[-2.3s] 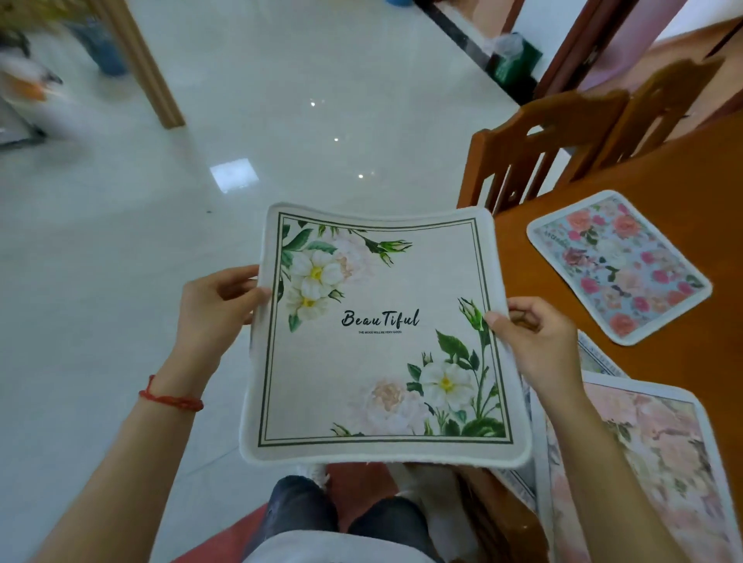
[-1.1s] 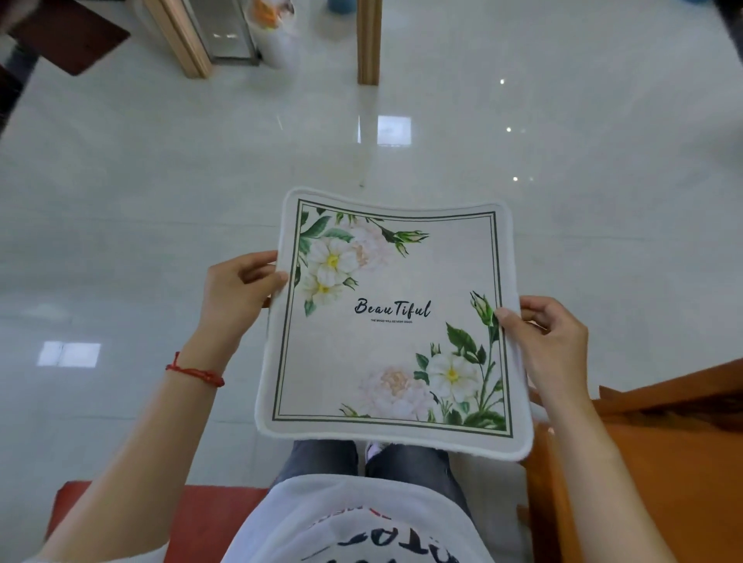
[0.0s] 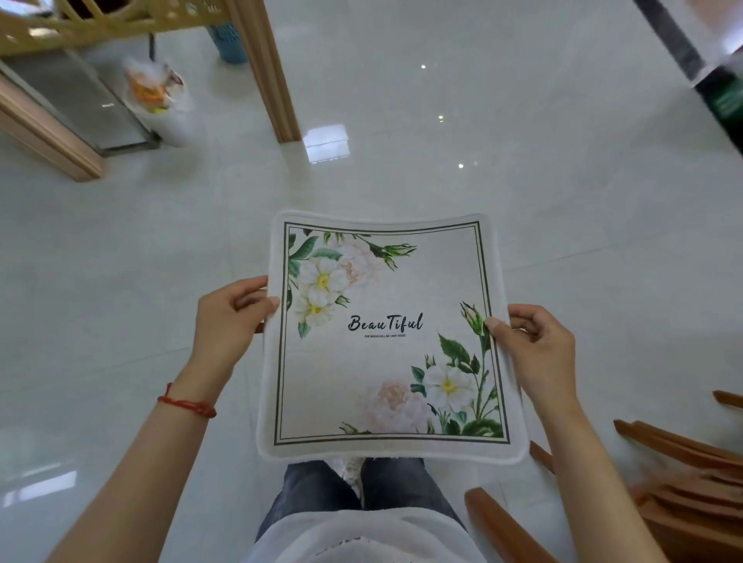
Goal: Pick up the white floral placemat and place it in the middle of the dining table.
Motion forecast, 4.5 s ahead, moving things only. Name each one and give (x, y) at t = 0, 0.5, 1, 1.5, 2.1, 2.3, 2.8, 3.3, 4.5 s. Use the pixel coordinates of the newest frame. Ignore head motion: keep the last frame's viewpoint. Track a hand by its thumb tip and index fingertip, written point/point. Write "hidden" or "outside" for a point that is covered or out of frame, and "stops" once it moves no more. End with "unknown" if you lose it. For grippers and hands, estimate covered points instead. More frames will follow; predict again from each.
white floral placemat: (387, 331) (456, 219) (546, 148) (673, 157) outside outside outside outside outside
left hand: (276, 297)/(268, 273) (361, 179)/(354, 159) (484, 83)/(485, 68) (633, 82)/(638, 70) outside outside outside outside outside
right hand: (488, 318)/(500, 308) (548, 215)/(564, 207) (635, 182)/(654, 180) outside outside outside outside outside outside

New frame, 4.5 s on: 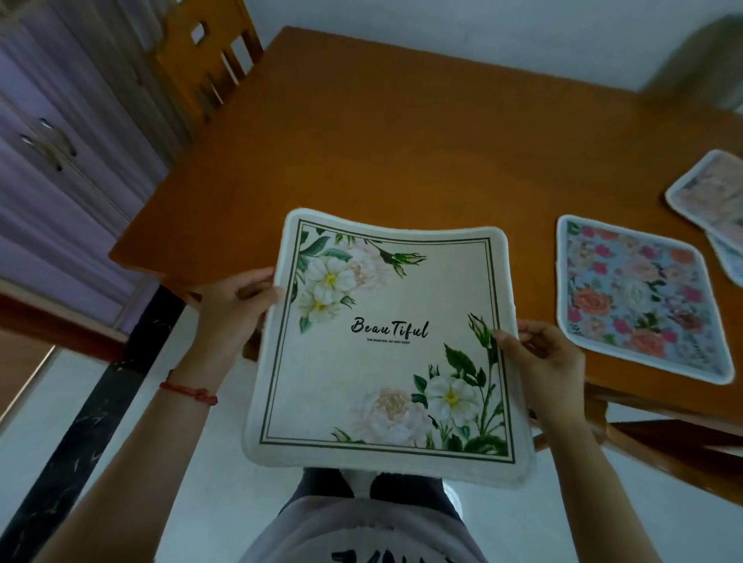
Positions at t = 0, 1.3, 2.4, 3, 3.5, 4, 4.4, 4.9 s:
white floral placemat: (389, 337) (408, 246) (410, 254) (413, 252) (414, 254) (415, 254) (415, 253) (421, 243)
left hand: (281, 288)/(277, 261) (342, 193)/(338, 181) (347, 210)/(346, 200) (351, 208)/(350, 197) (351, 209)/(351, 199) (353, 211)/(351, 200) (353, 209)/(351, 200) (367, 215)/(367, 203)
right hand: (498, 331)/(508, 326) (481, 227)/(489, 221) (486, 249)/(488, 250) (488, 250)/(490, 250) (489, 252)/(490, 251) (491, 253)/(493, 251) (493, 253)/(494, 252) (478, 244)/(483, 242)

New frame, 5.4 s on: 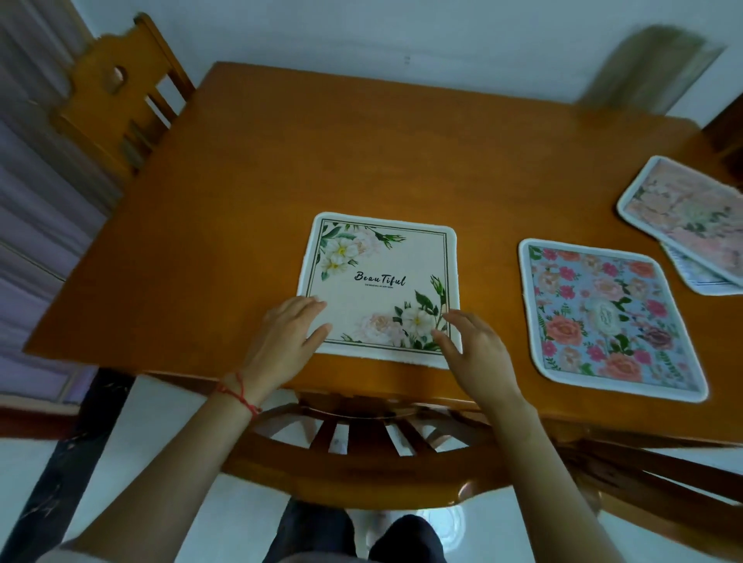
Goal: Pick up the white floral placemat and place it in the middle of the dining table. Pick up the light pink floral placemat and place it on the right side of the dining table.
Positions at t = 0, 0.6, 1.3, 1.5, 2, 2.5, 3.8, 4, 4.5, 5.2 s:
left hand: (331, 323)/(325, 300) (347, 446)/(333, 391) outside outside outside outside outside outside outside outside
right hand: (434, 329)/(442, 311) (471, 442)/(477, 405) outside outside outside outside outside outside outside outside

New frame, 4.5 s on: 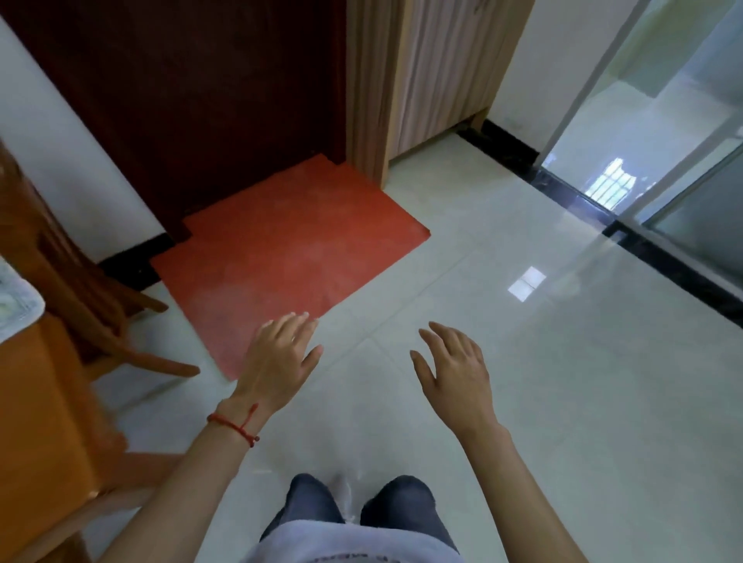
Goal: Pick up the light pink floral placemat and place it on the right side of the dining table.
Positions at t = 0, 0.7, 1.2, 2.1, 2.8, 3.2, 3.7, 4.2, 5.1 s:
left hand: (318, 343)/(307, 328) (237, 222)/(224, 242) (124, 174)/(115, 189) outside outside outside outside outside outside
right hand: (415, 346)/(422, 337) (317, 203)/(313, 199) (197, 150)/(198, 149) (44, 91)/(43, 98) outside outside outside outside outside

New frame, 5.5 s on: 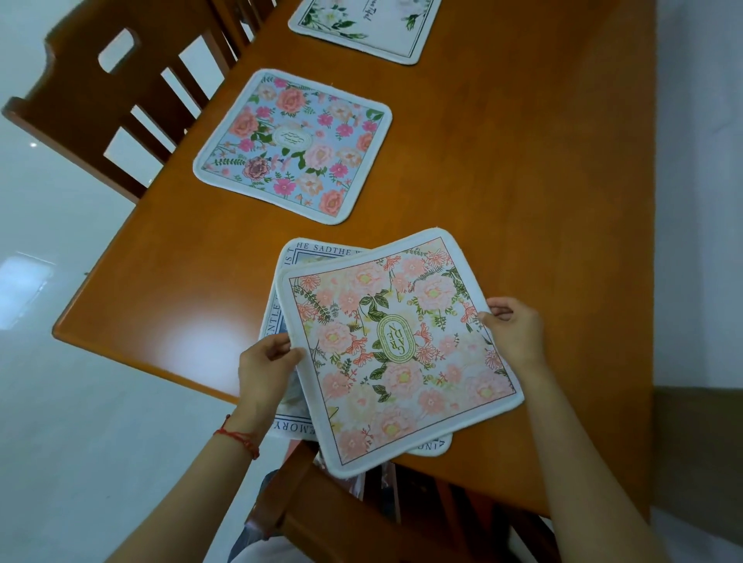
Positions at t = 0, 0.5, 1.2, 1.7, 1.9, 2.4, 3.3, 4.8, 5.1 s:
light pink floral placemat: (395, 342) (384, 324) (349, 358) (277, 444) (212, 486) outside outside outside outside
left hand: (301, 350)/(302, 337) (282, 291)/(284, 279) (228, 284)/(232, 269) (97, 388)/(95, 375) (4, 452)/outside outside outside outside outside
right hand: (479, 314)/(485, 302) (483, 320)/(491, 309) (487, 372)/(497, 359) (440, 410)/(450, 396) (382, 423)/(389, 421) (107, 504)/(111, 480) outside outside outside

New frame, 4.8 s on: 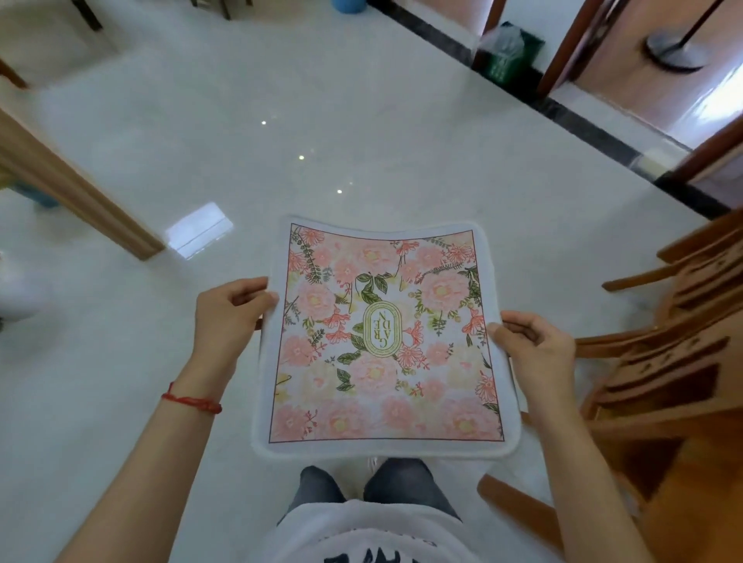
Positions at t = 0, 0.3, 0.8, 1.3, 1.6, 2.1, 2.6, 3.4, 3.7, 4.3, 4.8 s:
light pink floral placemat: (382, 332) (453, 274) (521, 199) (583, 132) (653, 89) (709, 42) outside outside outside outside outside
left hand: (275, 292)/(269, 273) (363, 221)/(358, 207) (463, 138)/(462, 129) (536, 77)/(533, 74) (602, 41)/(598, 38) (665, 0)/outside outside outside outside outside outside
right hand: (488, 326)/(496, 314) (552, 285)/(568, 273) (605, 235)/(615, 230) (665, 166)/(672, 165) (734, 117)/outside outside outside outside outside outside outside

